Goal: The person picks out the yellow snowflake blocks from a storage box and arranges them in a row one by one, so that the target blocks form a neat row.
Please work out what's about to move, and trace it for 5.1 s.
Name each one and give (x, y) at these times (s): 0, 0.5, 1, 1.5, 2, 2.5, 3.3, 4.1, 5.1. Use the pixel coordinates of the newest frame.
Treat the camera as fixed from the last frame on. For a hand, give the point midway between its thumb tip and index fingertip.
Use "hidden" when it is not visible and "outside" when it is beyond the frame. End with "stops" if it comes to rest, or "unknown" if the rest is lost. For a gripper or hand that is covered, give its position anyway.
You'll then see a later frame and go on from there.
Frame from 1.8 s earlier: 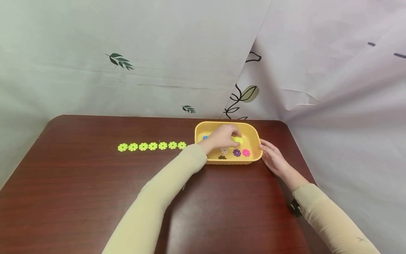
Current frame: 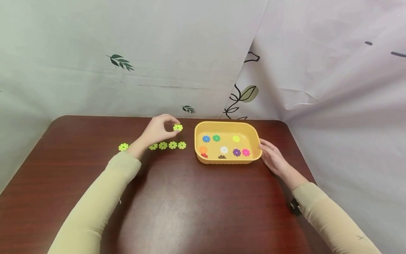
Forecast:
yellow snowflake block: (178, 128) (157, 133) (142, 137) (126, 140) (113, 144) (112, 147) stops
left hand: (175, 128) (154, 134) (138, 137) (121, 140) (108, 145) (107, 147) (108, 148) (118, 138) (159, 118)

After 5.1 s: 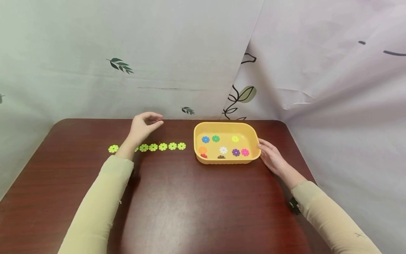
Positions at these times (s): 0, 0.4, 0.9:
left hand: (158, 119) (180, 118) (202, 120)

